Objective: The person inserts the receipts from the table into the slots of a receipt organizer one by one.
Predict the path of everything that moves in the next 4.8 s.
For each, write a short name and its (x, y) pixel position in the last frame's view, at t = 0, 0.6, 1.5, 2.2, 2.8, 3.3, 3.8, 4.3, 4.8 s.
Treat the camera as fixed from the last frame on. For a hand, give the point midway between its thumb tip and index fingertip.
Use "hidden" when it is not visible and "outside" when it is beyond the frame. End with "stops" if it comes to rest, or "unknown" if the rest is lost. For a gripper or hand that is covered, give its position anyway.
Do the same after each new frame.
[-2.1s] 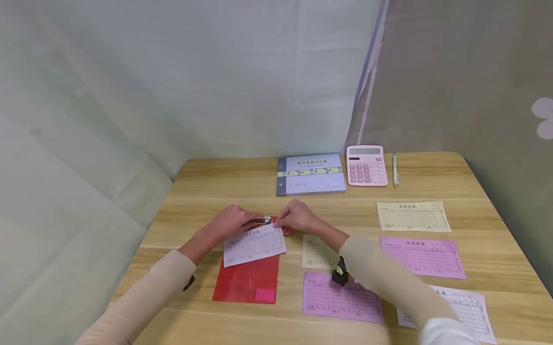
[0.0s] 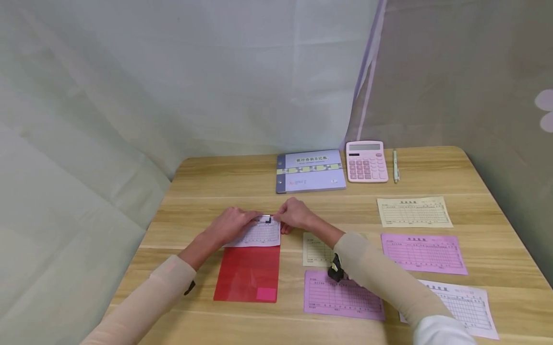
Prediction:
right hand: (265, 222) (267, 222) (265, 222) (266, 221) (266, 221) (266, 221) (266, 221) (275, 215) (302, 192)

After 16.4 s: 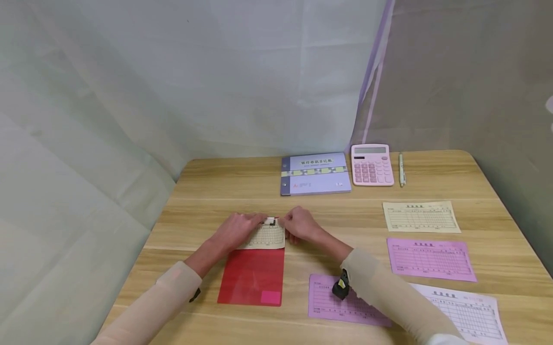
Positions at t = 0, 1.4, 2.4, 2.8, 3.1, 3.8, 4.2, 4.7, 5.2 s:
pink receipt: (348, 301) (348, 301) (348, 295) (343, 285) (330, 267) (282, 245) (268, 243) (261, 244) (260, 245)
right hand: (273, 227) (358, 269) (363, 283) (361, 272) (350, 257) (297, 231) (279, 229) (273, 229) (272, 230)

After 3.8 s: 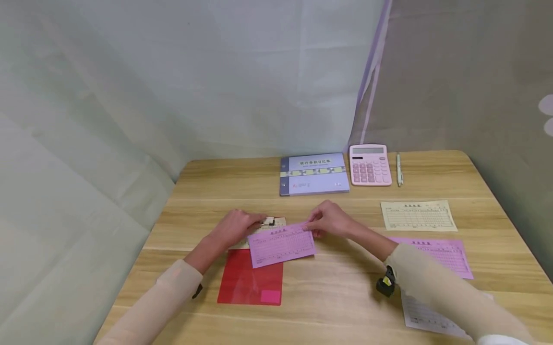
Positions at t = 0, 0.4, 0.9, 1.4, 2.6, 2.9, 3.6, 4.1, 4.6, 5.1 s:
pink receipt: (282, 244) (267, 243) (260, 244) (260, 245) (259, 236) stops
right hand: (296, 230) (278, 228) (272, 228) (272, 229) (272, 228) (272, 227) (273, 227) (273, 227) (272, 223) (273, 220)

